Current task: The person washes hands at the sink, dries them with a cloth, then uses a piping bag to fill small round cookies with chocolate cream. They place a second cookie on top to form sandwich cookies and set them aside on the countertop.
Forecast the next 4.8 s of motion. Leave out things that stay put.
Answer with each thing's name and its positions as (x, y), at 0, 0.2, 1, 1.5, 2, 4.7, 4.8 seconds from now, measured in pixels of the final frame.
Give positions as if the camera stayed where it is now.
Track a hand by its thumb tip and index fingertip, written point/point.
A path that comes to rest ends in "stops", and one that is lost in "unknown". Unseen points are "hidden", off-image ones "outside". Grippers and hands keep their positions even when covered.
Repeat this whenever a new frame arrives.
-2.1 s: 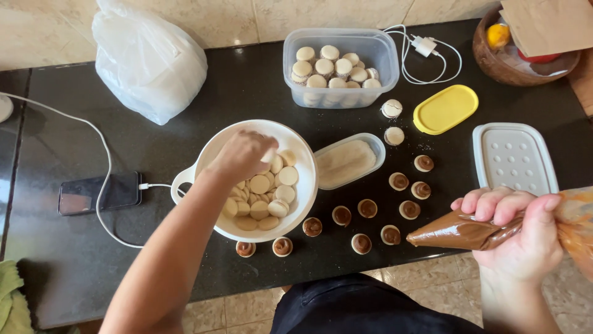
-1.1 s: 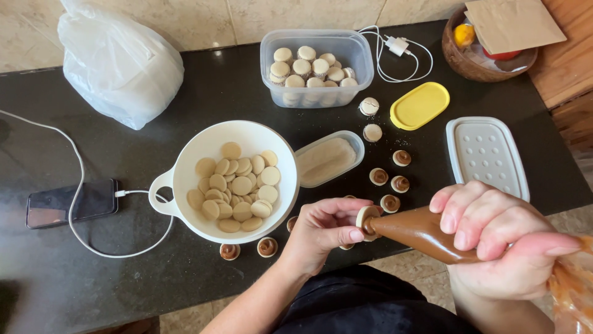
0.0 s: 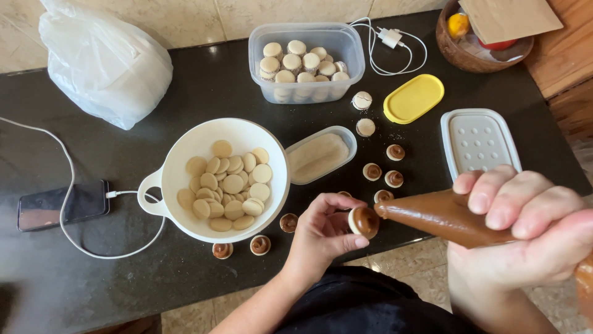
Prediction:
piping bag of chocolate cream: (468, 220) (472, 203) (436, 167) (442, 214) (456, 246) hidden hidden
round cookie with chocolate cream: (363, 222) (337, 237) (306, 244) stops
round cookie with chocolate cream: hidden hidden hidden hidden (265, 175) (188, 254) (188, 256)
left hand: (365, 242)/(354, 208) (344, 254)/(330, 223) (293, 255)/(274, 248) (257, 187)/(254, 186) (280, 188)/(283, 167) (205, 260)/(180, 244) (204, 262)/(173, 244)
right hand: outside/(520, 231) (576, 176)/(525, 207) (482, 144)/(469, 156) (496, 210)/(482, 214) (532, 238)/(502, 256) unknown

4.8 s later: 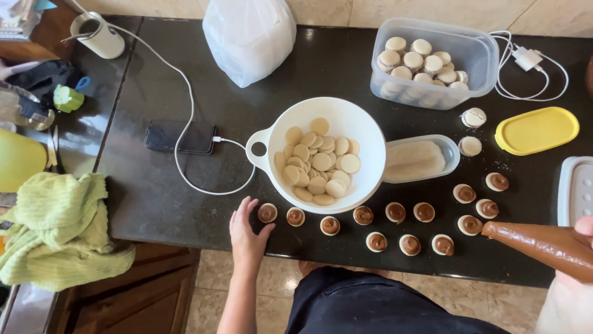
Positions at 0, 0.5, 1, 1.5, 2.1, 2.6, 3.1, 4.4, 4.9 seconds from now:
piping bag of chocolate cream: hidden hidden hidden outside outside outside outside (567, 214) (567, 214)
round cookie with chocolate cream: hidden hidden hidden (458, 222) (496, 245) (507, 238) (451, 240) (233, 210) (255, 197)
left hand: (272, 225)/(253, 200) (339, 171)/(341, 166) (343, 161)/(345, 166) (448, 226)/(459, 202) (489, 252)/(501, 224) (499, 253)/(502, 219) (442, 243)/(460, 223) (219, 223)/(232, 194) (246, 208)/(252, 184)

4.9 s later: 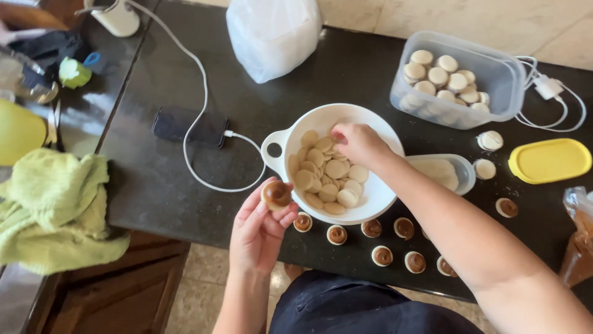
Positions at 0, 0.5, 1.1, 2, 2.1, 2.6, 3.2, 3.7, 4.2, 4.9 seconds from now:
round cookie with chocolate cream: (276, 195) (300, 188) (339, 181) (404, 218) (410, 223) (430, 236) (456, 206) (424, 179) (416, 183) (407, 184)
plain round cookie: hidden hidden (355, 179) (405, 203) (412, 210) (432, 224) (457, 195) (423, 173) (414, 176) (407, 176)
left hand: (267, 205)/(273, 180) (290, 198)/(293, 176) (343, 197)/(329, 166) (390, 230)/(374, 182) (395, 231)/(392, 198) (416, 235)/(419, 213) (414, 233)/(406, 190) (288, 230)/(286, 220) (242, 233)/(242, 229) (226, 216)/(218, 210)
right hand: (335, 149)/(334, 138) (333, 152)/(333, 142) (355, 197)/(360, 170) (392, 219)/(404, 193) (407, 226)/(412, 199) (431, 234)/(431, 212) (453, 211)/(463, 191) (429, 184)/(422, 166) (414, 186)/(414, 174) (406, 182)/(409, 178)

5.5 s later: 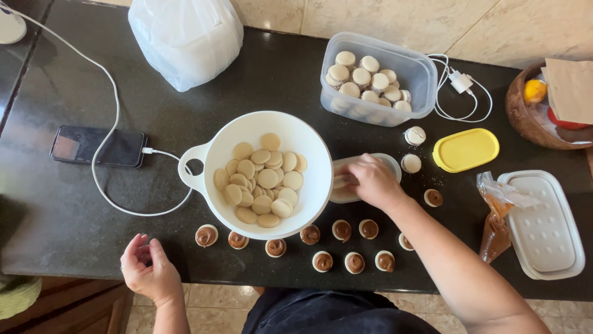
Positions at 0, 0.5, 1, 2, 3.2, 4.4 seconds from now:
round cookie with chocolate cream: (341, 182) (343, 185) (345, 187) (391, 103) hidden hidden
plain round cookie: (340, 174) (341, 180) (342, 182) (389, 99) hidden hidden
round cookie with chocolate cream: (403, 212) (403, 212) (403, 212) (403, 212) (319, 252) (226, 218)
left hand: (150, 242)/(141, 237) (151, 242)/(142, 237) (150, 241)/(142, 236) (148, 244)/(139, 239) (306, 269)/(321, 252) (221, 234)/(217, 206)
right hand: (345, 184)/(342, 176) (346, 191)/(339, 178) (348, 191)/(342, 179) (392, 103)/(397, 89) (315, 272)/(316, 225) (258, 173)/(252, 153)

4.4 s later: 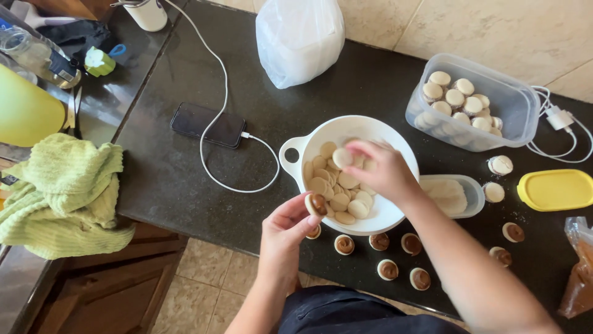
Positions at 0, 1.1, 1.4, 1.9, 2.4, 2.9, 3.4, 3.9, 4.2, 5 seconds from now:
round cookie with chocolate cream: (316, 205) (391, 212) (412, 235) (423, 249) (441, 217) (429, 195) (424, 199) (422, 199) (416, 199) (417, 198)
plain round cookie: (343, 158) (425, 208) (447, 227) (471, 241) (471, 206) (439, 186) (431, 191) (429, 191) (425, 191) (423, 192)
left hand: (319, 216)/(313, 192) (405, 229)/(393, 200) (407, 242)/(403, 205) (427, 250)/(428, 230) (390, 237)/(374, 186) (232, 192)/(222, 186) stops
right hand: (348, 170)/(346, 151) (400, 225)/(414, 196) (419, 238)/(430, 212) (435, 248)/(437, 228) (449, 222)/(457, 205) (444, 194)/(436, 188) (429, 203)/(427, 192) (423, 203)/(422, 192) (413, 200)/(414, 192) (425, 200)/(419, 192)

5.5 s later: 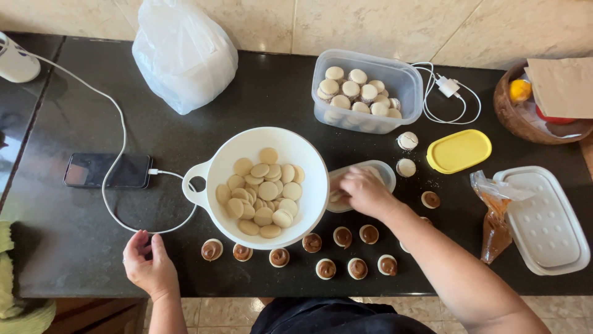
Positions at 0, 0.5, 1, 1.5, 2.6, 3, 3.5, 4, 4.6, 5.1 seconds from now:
round cookie with chocolate cream: (211, 250) (211, 250) (211, 250) (211, 250) (262, 274) (251, 272) (231, 241) (235, 236) (249, 225) (252, 223)
round cookie with chocolate cream: (337, 197) (359, 170) (383, 87) (381, 86) (351, 97) stops
plain round cookie: (335, 193) (356, 167) (383, 83) (380, 82) (351, 94) stops
left hand: (154, 237)/(142, 233) (154, 235)/(141, 232) (154, 243)/(140, 239) (156, 239)/(142, 236) (242, 300)/(228, 271) (227, 306)/(213, 264) (210, 263)/(205, 237) (216, 255)/(210, 230) (234, 246)/(228, 221) (239, 245)/(228, 220)
right hand: (340, 197)/(346, 197) (363, 176)/(361, 160) (381, 84)/(389, 83) (387, 81)/(400, 83) (259, 271)/(254, 284) (253, 263)/(243, 271) (284, 221)/(280, 225) (299, 192)/(285, 193) (286, 202)/(291, 191) (279, 200)/(278, 191)

